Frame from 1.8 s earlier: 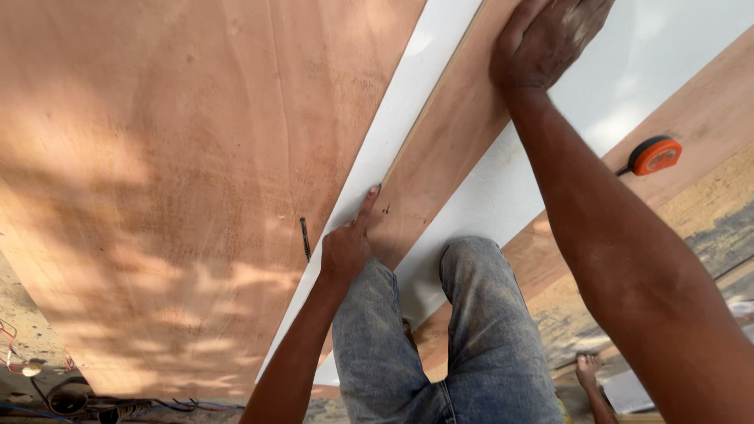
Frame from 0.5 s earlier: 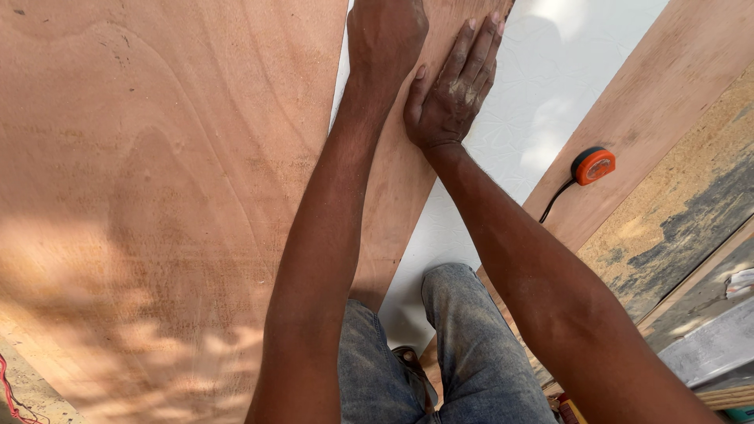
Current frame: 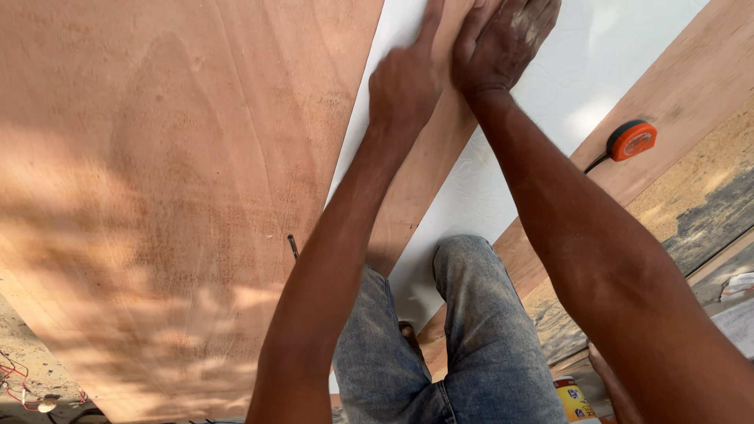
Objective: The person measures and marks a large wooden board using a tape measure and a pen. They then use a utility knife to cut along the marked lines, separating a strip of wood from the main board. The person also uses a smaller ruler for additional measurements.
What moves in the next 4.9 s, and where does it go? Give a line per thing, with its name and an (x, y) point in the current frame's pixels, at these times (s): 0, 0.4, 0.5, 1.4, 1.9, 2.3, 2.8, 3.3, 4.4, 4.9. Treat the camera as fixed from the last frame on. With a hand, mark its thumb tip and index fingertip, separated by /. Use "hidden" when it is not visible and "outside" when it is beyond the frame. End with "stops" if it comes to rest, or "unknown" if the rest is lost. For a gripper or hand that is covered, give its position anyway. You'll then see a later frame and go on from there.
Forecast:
blue utility knife: hidden (380, 171) (339, 202) (192, 285) (191, 285) (191, 280) (192, 282) (192, 277) hidden hidden
left hand: (430, 61)/outside (367, 208)/(368, 170) (336, 217)/(319, 188) (194, 290)/(171, 282) (197, 290)/(172, 283) (202, 289)/(177, 283) (204, 290)/(174, 288) (207, 283)/(173, 285) (362, 201)/(364, 176) (369, 175)/(369, 144)

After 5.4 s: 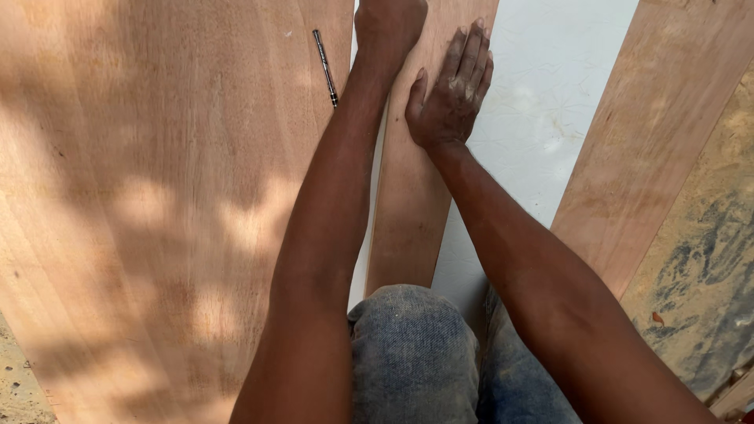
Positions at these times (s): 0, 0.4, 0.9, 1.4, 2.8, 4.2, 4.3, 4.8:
blue utility knife: hidden hidden hidden hidden (307, 333) (237, 410) stops
left hand: (412, 13)/(409, 6) (394, 144)/(383, 87) (368, 290)/(363, 251) outside (309, 346)/(287, 331) (240, 416)/(219, 408) (240, 418)/(219, 413) (244, 418)/(219, 415)
right hand: (428, 74)/(468, 30) (429, 71)/(469, 32) (431, 74)/(469, 35) (427, 81)/(470, 33) (427, 128)/(459, 96) (391, 266)/(403, 239) (389, 268)/(403, 243) (381, 285)/(397, 257)

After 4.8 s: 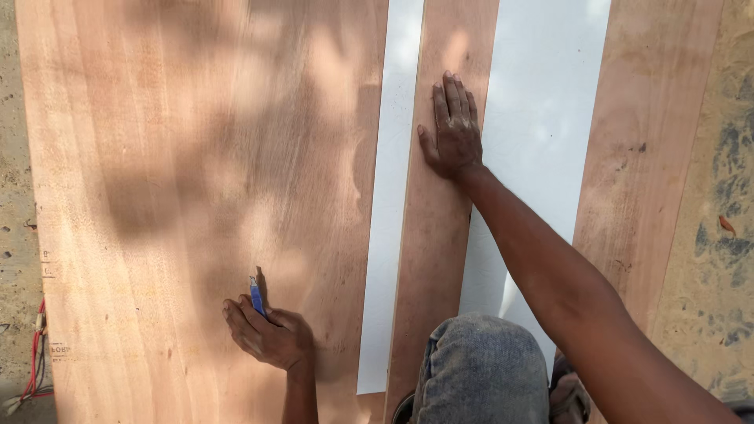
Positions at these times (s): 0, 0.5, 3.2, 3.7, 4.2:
blue utility knife: (256, 298) (261, 300) hidden hidden (391, 361)
left hand: (264, 307)/(235, 296) (284, 296)/(268, 281) (427, 125)/(416, 109) (406, 296)/(397, 257) (388, 398)/(382, 358)
right hand: (423, 127)/(440, 84) (425, 124)/(442, 82) (431, 122)/(447, 89) (447, 116)/(454, 108) unknown

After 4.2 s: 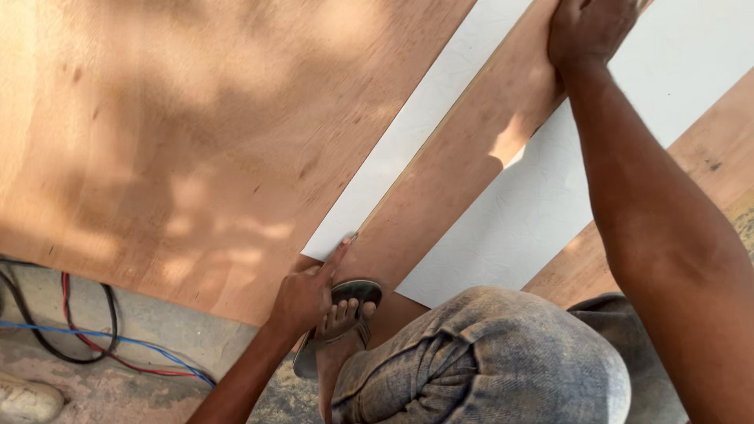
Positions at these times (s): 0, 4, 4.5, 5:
blue utility knife: (352, 238) (398, 193) (325, 227) (246, 264)
left hand: (330, 271)/(346, 229) (377, 243)/(384, 198) (326, 314)/(325, 272) (369, 200)/(340, 154)

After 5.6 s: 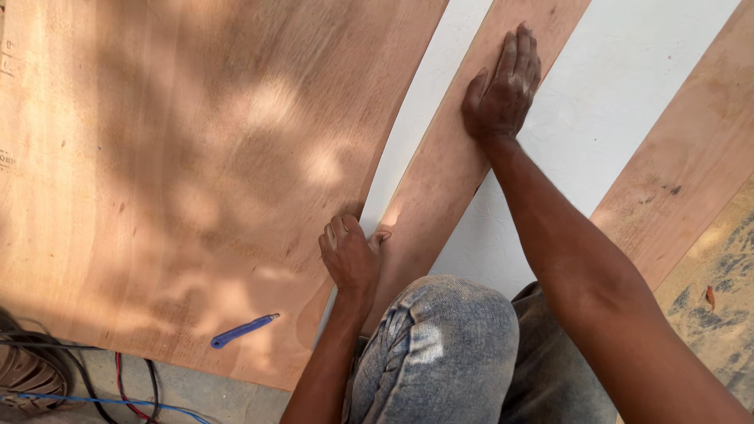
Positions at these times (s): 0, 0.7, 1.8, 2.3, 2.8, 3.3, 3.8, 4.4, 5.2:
narrow white laminate strip: (418, 112) outside outside outside outside outside outside outside outside
left hand: (385, 233)/(354, 225) outside outside outside outside outside outside outside outside
right hand: (487, 74)/(516, 32) (488, 70)/(523, 26) (485, 75)/(521, 28) (479, 71)/(516, 34) (538, 22)/outside outside outside outside outside

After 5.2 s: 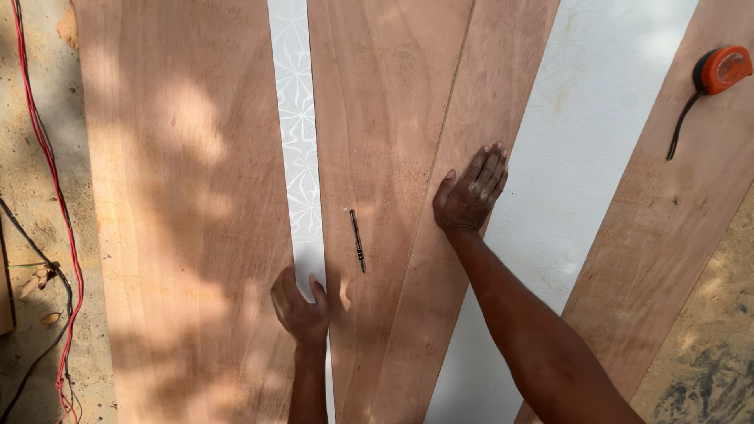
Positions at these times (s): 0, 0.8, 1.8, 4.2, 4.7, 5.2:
black pen: (357, 240) (388, 221) (386, 221) hidden hidden hidden
orange and black tape measure: (723, 69) (723, 69) (716, 65) outside outside outside
narrow white laminate strip: (302, 177) (301, 197) stops
left hand: (319, 269)/(299, 262) (379, 239)/(373, 228) (379, 238)/(372, 228) unknown
right hand: (455, 174)/(490, 146) (455, 175)/(492, 150) (697, 71)/(723, 52) outside outside outside

